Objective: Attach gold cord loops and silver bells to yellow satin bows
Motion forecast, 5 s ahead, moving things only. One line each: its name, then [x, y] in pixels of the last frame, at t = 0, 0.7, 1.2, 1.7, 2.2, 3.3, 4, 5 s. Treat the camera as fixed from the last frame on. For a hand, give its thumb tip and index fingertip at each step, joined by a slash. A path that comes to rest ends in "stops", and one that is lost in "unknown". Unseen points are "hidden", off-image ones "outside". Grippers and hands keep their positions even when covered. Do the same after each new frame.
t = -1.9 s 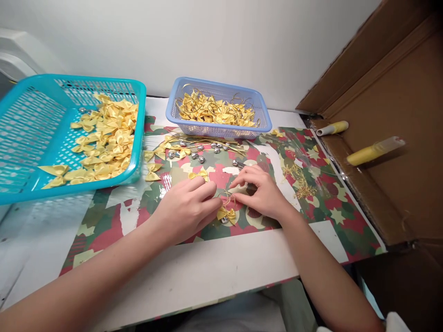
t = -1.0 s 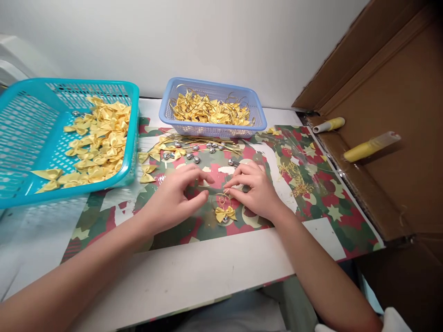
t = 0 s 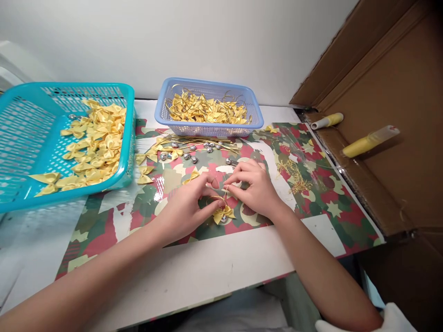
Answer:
yellow satin bow with bell and gold cord loop: [224, 214] [224, 216] [225, 218] [225, 220] [225, 222] [222, 222] [213, 196] [211, 188]
left hand: [222, 201]/[217, 193] [225, 207]/[221, 197] [227, 206]/[223, 200] [225, 211]/[222, 203] [224, 212]/[221, 203] [222, 210]/[215, 208] [204, 196]/[206, 195] [204, 197]/[204, 201]
right hand: [226, 184]/[227, 189] [228, 182]/[227, 186] [228, 180]/[228, 183] [228, 178]/[230, 184] [230, 174]/[232, 181] [239, 165]/[244, 176] [217, 197]/[218, 195] [217, 194]/[217, 195]

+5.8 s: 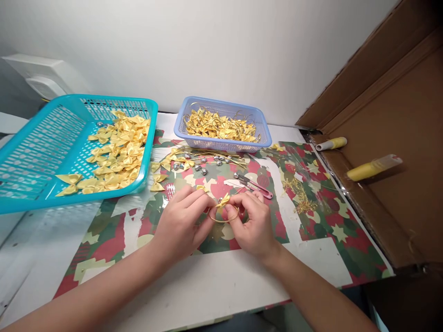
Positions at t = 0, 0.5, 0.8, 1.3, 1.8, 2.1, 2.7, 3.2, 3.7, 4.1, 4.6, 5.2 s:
yellow satin bow with bell and gold cord loop: [222, 202] [219, 206] [217, 207] [215, 207] [214, 206] [214, 207] [217, 213] [217, 214] [213, 209] [201, 199] [211, 214] [218, 213]
pink thread snips: [254, 186] [254, 186] [254, 186] [251, 188] [263, 184] [244, 209] [238, 213] [238, 214] [252, 189] [246, 197] [233, 202] [241, 199]
left hand: [212, 207]/[212, 216] [213, 206]/[211, 217] [215, 206]/[211, 217] [214, 208]/[210, 202] [214, 207]/[218, 205] [216, 208]/[222, 201] [216, 212]/[224, 207] [214, 214]/[223, 209] [212, 210]/[211, 204] [201, 202]/[194, 198] [200, 212]/[204, 210] [206, 209]/[204, 207]
right hand: [230, 205]/[229, 212] [227, 205]/[226, 211] [241, 197]/[239, 192] [254, 186]/[254, 190] [260, 189]/[265, 193] [248, 212]/[259, 219] [238, 217]/[256, 222] [236, 217]/[252, 224] [245, 197]/[259, 206] [234, 199]/[245, 204] [227, 207]/[229, 200] [225, 205]/[232, 226]

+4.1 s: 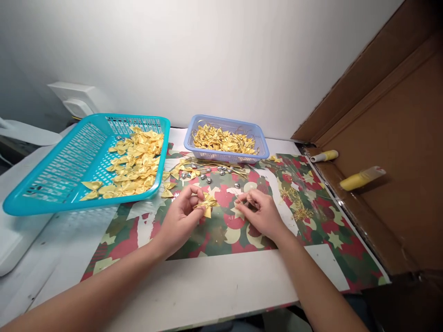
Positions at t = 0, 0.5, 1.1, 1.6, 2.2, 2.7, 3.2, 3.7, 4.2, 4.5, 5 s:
yellow satin bow with bell and gold cord loop: [208, 204] [217, 217] [223, 216] [220, 221] [220, 218] [220, 218] [223, 213] [223, 214] [219, 211] [217, 207] [217, 205]
pink thread snips: [248, 203] [236, 207] [243, 204] [243, 204] [243, 204] [243, 204] [243, 204] [243, 204] [240, 206] [238, 207] [248, 194]
left hand: [208, 206]/[202, 203] [207, 215]/[211, 213] [212, 212]/[211, 211] [216, 211]/[204, 229] [211, 209]/[201, 230] [214, 213]/[211, 223] [214, 216]/[218, 222] [218, 213]/[216, 222] [215, 206]/[212, 219] [213, 206]/[207, 213] [213, 207]/[210, 205]
right hand: [236, 205]/[247, 209] [231, 211]/[233, 205] [230, 209]/[235, 228] [226, 215]/[231, 228] [228, 211]/[233, 226] [229, 213]/[231, 222] [229, 215]/[227, 222] [232, 216]/[235, 227] [231, 213]/[229, 223] [230, 213]/[232, 205] [245, 195]/[244, 194]

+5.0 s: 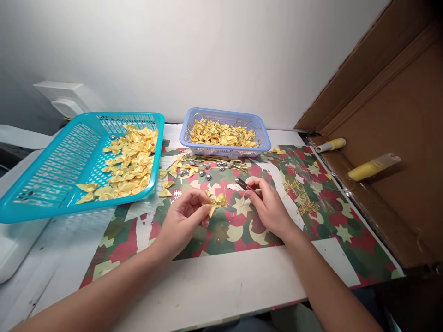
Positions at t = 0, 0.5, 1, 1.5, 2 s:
pink thread snips: [249, 189] [237, 209] [236, 210] [236, 210] [252, 186]
left hand: [212, 205]/[209, 203] [209, 207]/[207, 210] [210, 212]/[212, 216] [210, 211]/[213, 217] [211, 203]/[205, 196]
right hand: [246, 191]/[246, 190] [234, 218]/[233, 213] [233, 212]/[231, 209] [234, 211]/[232, 211] [251, 188]/[254, 187]

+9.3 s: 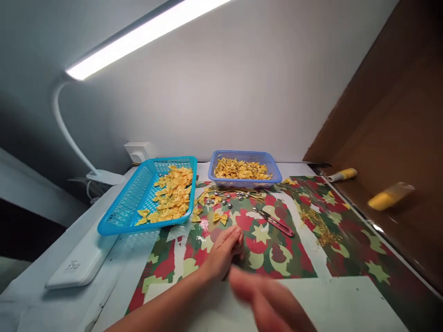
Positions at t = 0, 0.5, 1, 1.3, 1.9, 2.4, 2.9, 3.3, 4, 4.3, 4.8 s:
left hand: [243, 226]/[238, 243] [241, 227]/[236, 244] [241, 230]/[234, 248] [242, 232]/[230, 250] [235, 218]/[235, 227] [244, 227]/[247, 227] [246, 229]/[245, 238] [241, 229]/[239, 240] [239, 229]/[236, 248] [240, 228]/[235, 247] [236, 234]/[231, 252]

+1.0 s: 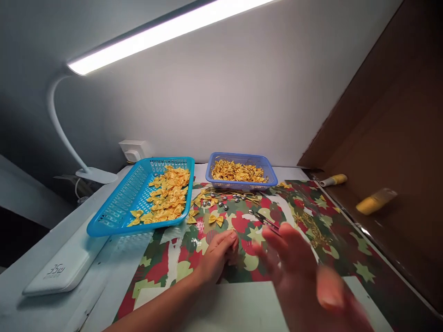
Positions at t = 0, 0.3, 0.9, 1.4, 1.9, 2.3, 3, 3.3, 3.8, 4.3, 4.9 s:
thin gold cord: hidden hidden [236, 233] [243, 235] [241, 238] [238, 236] [239, 233] [239, 235] [236, 241] [233, 242] [229, 240]
left hand: [238, 233]/[231, 252] [239, 236]/[227, 254] [232, 222]/[232, 231] [241, 231]/[244, 231] [243, 233]/[242, 242] [238, 233]/[236, 244] [236, 233]/[232, 252] [238, 232]/[232, 251] [233, 238]/[228, 256] [234, 231]/[227, 251] [237, 229]/[230, 243]

